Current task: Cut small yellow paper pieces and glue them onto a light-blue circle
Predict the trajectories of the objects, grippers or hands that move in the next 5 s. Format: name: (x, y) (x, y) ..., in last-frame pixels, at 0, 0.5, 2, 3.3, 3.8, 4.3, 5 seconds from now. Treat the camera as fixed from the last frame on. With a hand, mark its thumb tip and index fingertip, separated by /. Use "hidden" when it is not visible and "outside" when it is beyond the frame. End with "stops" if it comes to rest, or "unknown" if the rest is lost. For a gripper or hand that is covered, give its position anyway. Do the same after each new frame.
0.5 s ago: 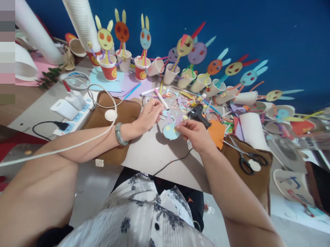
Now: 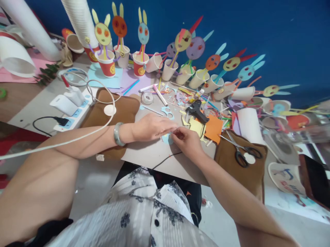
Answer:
orange paper sheet: (213, 128) (213, 128) (212, 130) (238, 112) stops
white marker with black ends: hidden hidden hidden hidden (221, 134) (221, 178) (222, 194)
left hand: (171, 130)/(174, 129) (167, 167)/(168, 150) (176, 175)/(174, 152) (175, 175)/(176, 152) (176, 174)/(176, 152) (185, 177)/(180, 155) (190, 188)/(177, 177)
right hand: (173, 135)/(174, 138) (173, 135)/(174, 138) (202, 124)/(205, 120) (209, 129)/(213, 125) (224, 139)/(223, 133) (228, 180)/(231, 179) (211, 188)/(202, 186)

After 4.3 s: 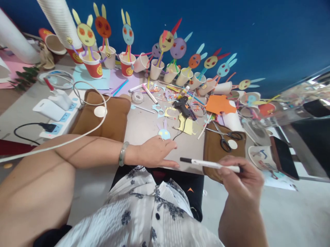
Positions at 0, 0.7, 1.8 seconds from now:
white marker with black ends: (210, 164) (212, 177) hidden
left hand: (180, 168)/(173, 148) (185, 176)/(172, 169) (176, 167)/(170, 163)
right hand: (217, 165)/(219, 163) (203, 174)/(195, 173) unknown

